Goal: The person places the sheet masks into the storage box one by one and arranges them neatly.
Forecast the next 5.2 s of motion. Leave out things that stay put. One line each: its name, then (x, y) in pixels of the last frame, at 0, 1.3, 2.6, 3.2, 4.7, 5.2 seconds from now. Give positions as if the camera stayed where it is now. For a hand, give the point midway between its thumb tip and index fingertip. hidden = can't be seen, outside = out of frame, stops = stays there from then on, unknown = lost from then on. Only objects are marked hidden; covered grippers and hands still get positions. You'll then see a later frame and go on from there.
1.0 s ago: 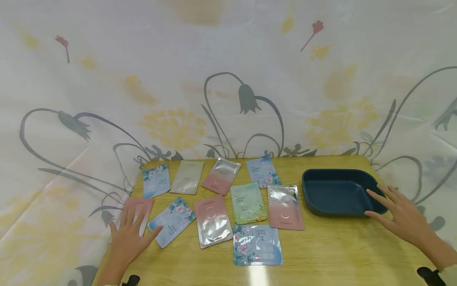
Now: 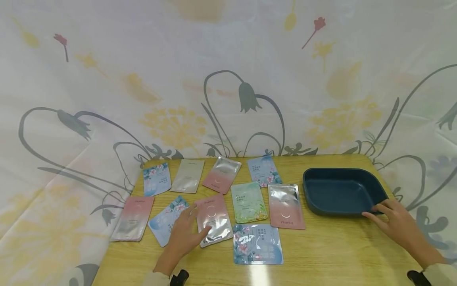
blue floral sheet mask packet: (258, 244) (258, 244) (262, 246) (259, 248) (276, 215) (290, 202)
left hand: (209, 215) (243, 229) (248, 235) (246, 233) (261, 202) (275, 188)
right hand: (368, 216) (365, 215) (365, 216) (366, 216) (360, 215) (358, 214)

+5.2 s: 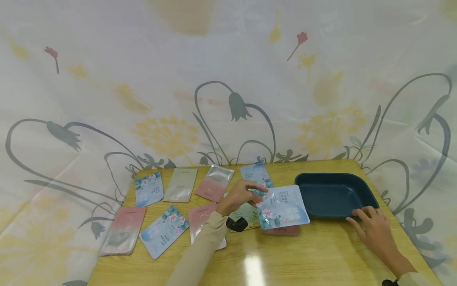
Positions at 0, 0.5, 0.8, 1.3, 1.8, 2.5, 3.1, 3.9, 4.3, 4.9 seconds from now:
blue floral sheet mask packet: (282, 207) (297, 198) (307, 194) (320, 193) (322, 195) (328, 196) (327, 200) stops
left hand: (267, 194) (283, 185) (293, 182) (307, 181) (313, 183) (314, 185) (315, 186) (296, 183) (281, 189) (277, 198)

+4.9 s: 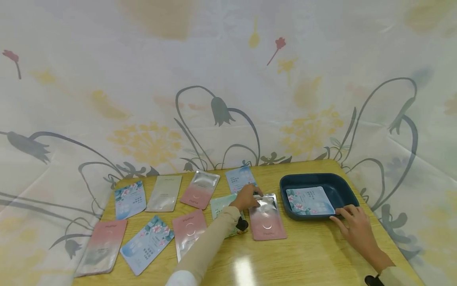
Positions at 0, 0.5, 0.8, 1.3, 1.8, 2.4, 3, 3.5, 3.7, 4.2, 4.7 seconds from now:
pink and silver sheet mask packet: (266, 216) (269, 221) (267, 226) (266, 223) (260, 212) (258, 202) (274, 194) (286, 187) (290, 187) (302, 189) (308, 191)
left hand: (263, 201) (260, 203) (257, 207) (256, 204) (248, 200) (242, 194) (257, 190) (269, 184) (274, 184) (285, 186) (295, 189)

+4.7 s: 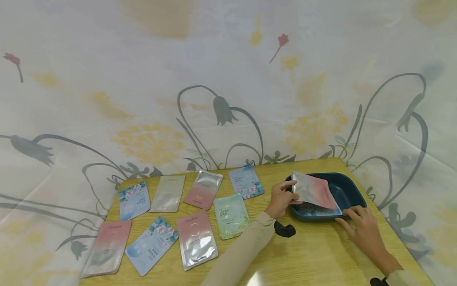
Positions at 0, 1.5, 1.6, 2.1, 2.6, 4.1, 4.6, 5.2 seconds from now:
pink and silver sheet mask packet: (313, 191) (321, 202) stops
green floral sheet mask packet: (232, 215) (232, 215) (232, 215) (232, 215) (232, 215) (232, 215) (232, 218) (231, 228)
left hand: (300, 188) (309, 200) (309, 199) (295, 196) (273, 196) (233, 201) (235, 204) (234, 210)

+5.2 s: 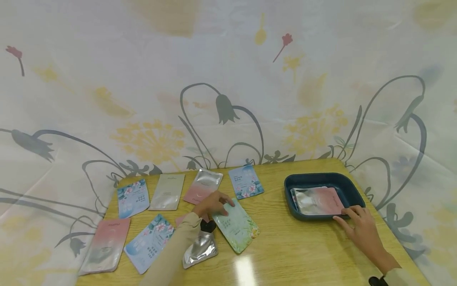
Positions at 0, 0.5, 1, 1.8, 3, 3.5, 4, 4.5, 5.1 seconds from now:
green floral sheet mask packet: (235, 225) (240, 220) (246, 211) (260, 206) (293, 194) (301, 192) (308, 189) (314, 191) (318, 197)
left hand: (234, 209) (234, 205) (237, 199) (249, 194) (279, 184) (288, 183) (295, 181) (302, 182) (305, 190)

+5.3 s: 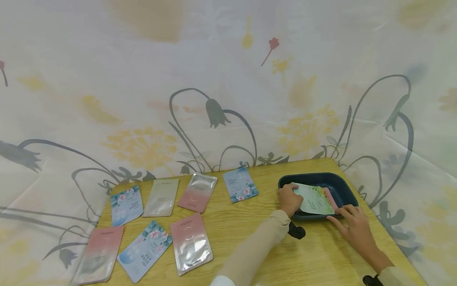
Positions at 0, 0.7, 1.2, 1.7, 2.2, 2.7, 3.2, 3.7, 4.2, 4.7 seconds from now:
left hand: (300, 192) (302, 198) (302, 193) (294, 194) (277, 197) (257, 199) (238, 202) (220, 204) (201, 208) (191, 209)

